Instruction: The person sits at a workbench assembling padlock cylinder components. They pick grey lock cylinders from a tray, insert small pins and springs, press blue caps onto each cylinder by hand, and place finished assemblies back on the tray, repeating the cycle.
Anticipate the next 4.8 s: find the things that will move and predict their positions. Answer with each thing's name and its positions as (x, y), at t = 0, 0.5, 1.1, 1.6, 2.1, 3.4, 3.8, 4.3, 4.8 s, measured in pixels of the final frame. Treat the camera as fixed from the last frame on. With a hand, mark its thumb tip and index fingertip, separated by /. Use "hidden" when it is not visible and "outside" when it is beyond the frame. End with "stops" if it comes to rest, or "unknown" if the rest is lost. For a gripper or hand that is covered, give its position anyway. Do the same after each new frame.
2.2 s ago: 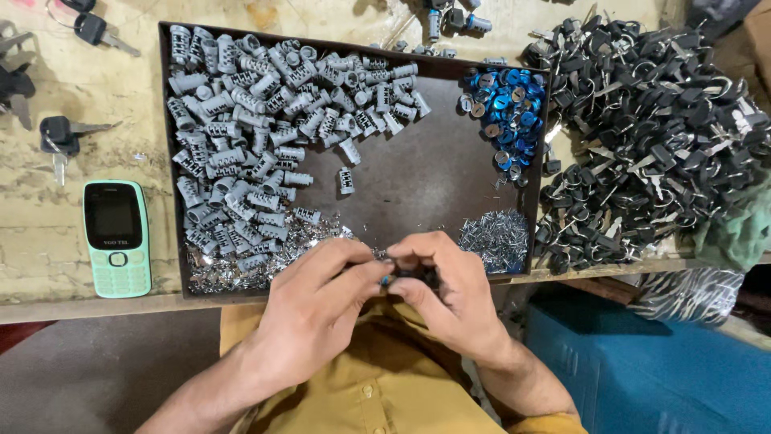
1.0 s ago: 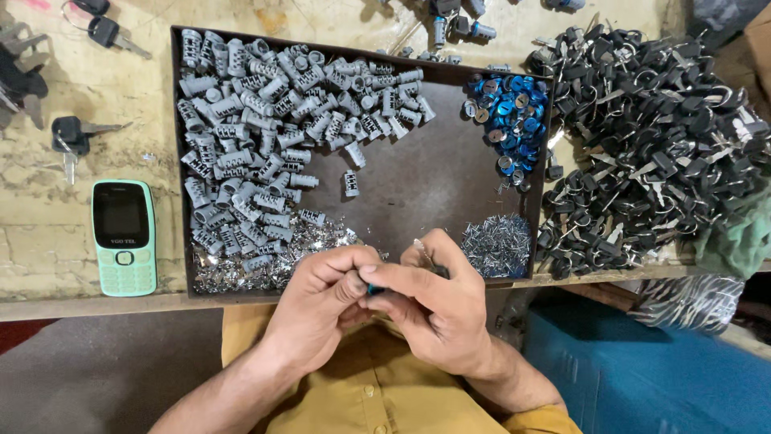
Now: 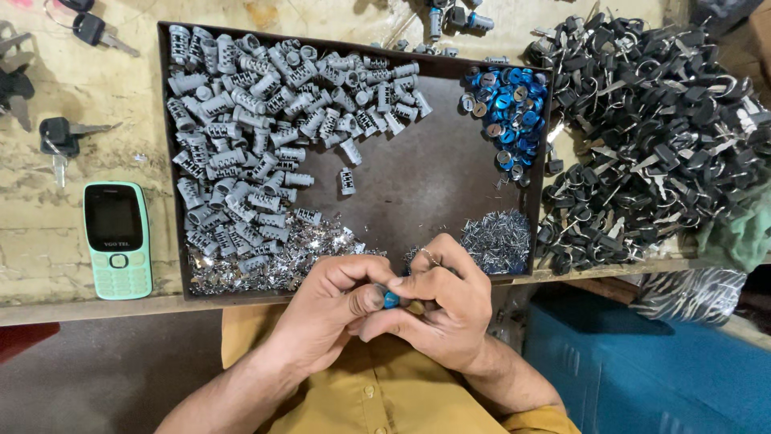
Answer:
grey lock cylinder with blue cap: (387, 298) (388, 306) (409, 171) (403, 156) stops
black-headed keys on a ring: (431, 272) (432, 227) (433, 178) (438, 157) stops
tiny metal spring and pin: hidden hidden hidden hidden (404, 326) hidden hidden (403, 288) (406, 288)
left hand: (377, 294)/(396, 291) (384, 314)/(379, 292) (322, 256)/(300, 239) (343, 276)/(330, 260) (396, 322)/(396, 322) (355, 295)/(343, 293) (377, 305)/(363, 299) (391, 287)/(385, 291) (398, 292)/(388, 289)
right hand: (365, 321)/(401, 280) (403, 303)/(391, 268) (432, 188)/(424, 161) (397, 249)/(398, 237) (399, 323)/(412, 315) (437, 242)/(439, 232) (432, 249)/(438, 243) (413, 287)/(412, 284) (412, 290)/(413, 282)

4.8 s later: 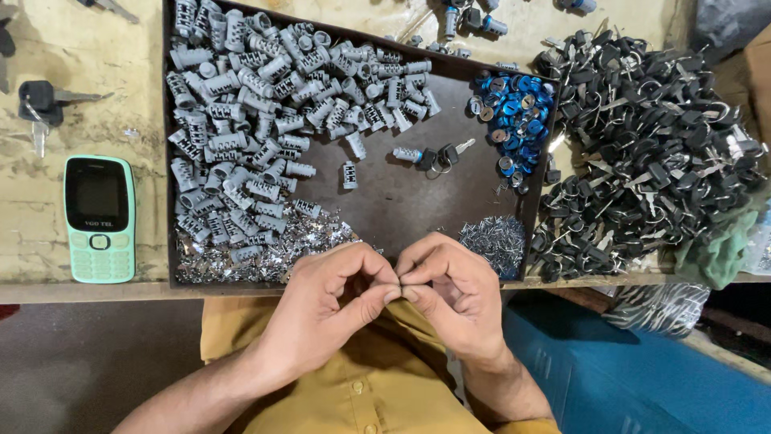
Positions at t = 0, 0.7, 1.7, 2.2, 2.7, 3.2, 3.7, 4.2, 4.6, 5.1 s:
grey slotted lock cylinder: (349, 175) (349, 175) (349, 175) (349, 175) (349, 175) (349, 175) (349, 175) (349, 175) (349, 175) (370, 224)
tiny metal spring and pin: (400, 287) hidden (418, 273) (440, 272) (454, 277) (466, 281) (471, 290) (452, 262) (396, 262) hidden
left hand: (392, 290)/(381, 287) (370, 277)/(370, 276) (407, 267)/(407, 279) (432, 272)/(431, 281) (446, 274)/(443, 283) (461, 280)/(456, 283) (465, 287)/(461, 290) (449, 257)/(443, 265) (390, 256)/(385, 263) (359, 257)/(352, 264)
right hand: (405, 289)/(407, 281) (502, 256)/(507, 247) (420, 277)/(435, 274) (439, 278)/(458, 275) (456, 282)/(466, 278) (460, 287)/(476, 284) (464, 297)/(487, 285) (483, 265)/(494, 251) (443, 224)/(459, 204) (390, 208)/(378, 182)

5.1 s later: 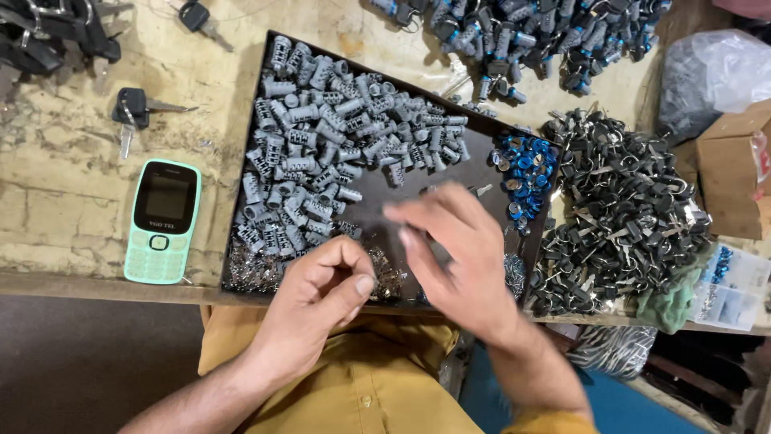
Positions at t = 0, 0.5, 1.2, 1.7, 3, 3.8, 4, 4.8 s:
black-headed keys on a ring: (479, 192) (479, 192) (479, 192) (479, 192) (479, 192) (479, 192) (479, 192) (423, 315)
grey slotted lock cylinder: (398, 250) (407, 291) (404, 302) (398, 288) (403, 295) (397, 289) (377, 277) (399, 302)
blue cylinder cap: hidden hidden hidden hidden (392, 295) (390, 292) (370, 279) (389, 308)
left hand: (371, 280)/(363, 286) (385, 288)/(376, 295) (384, 301)/(372, 304) (376, 295)/(376, 290) (384, 301)/(384, 290) (386, 299)/(386, 281) (364, 280)/(372, 269) (357, 306)/(386, 284)
right hand: (405, 237)/(400, 213) (404, 293)/(407, 275) (404, 297)/(404, 285) (379, 316)/(397, 284) (401, 319)/(400, 289) (393, 308)/(427, 248) (458, 216)/(473, 178) (402, 314)/(411, 299)

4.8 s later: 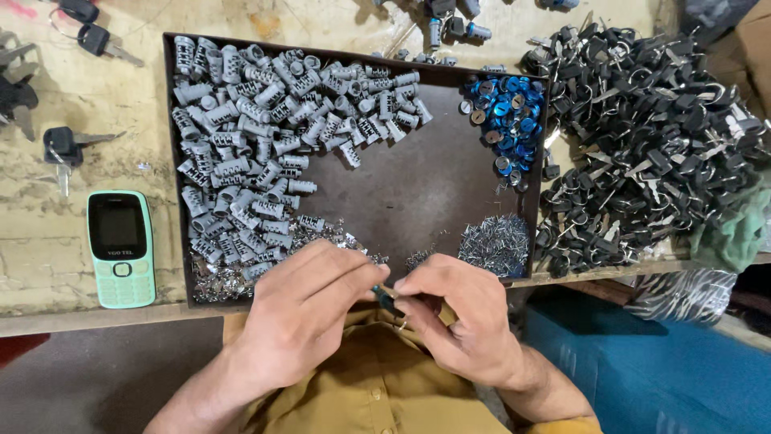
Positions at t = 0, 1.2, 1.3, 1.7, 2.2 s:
black-headed keys on a ring: (398, 301) (458, 246) (434, 276) (433, 299) (431, 289)
grey slotted lock cylinder: (376, 291) (308, 261) (338, 274) (381, 296) (380, 291)
blue cylinder cap: (382, 294) (323, 261) (350, 277) (388, 300) (391, 296)
left hand: (352, 296)/(372, 271) (338, 267)/(332, 242) (345, 283)/(350, 266) (373, 299)/(388, 291) (382, 298)/(395, 291)
right hand: (403, 298)/(404, 282) (451, 248)/(436, 219) (420, 288)/(410, 251) (373, 323)/(390, 278) (370, 339)/(404, 255)

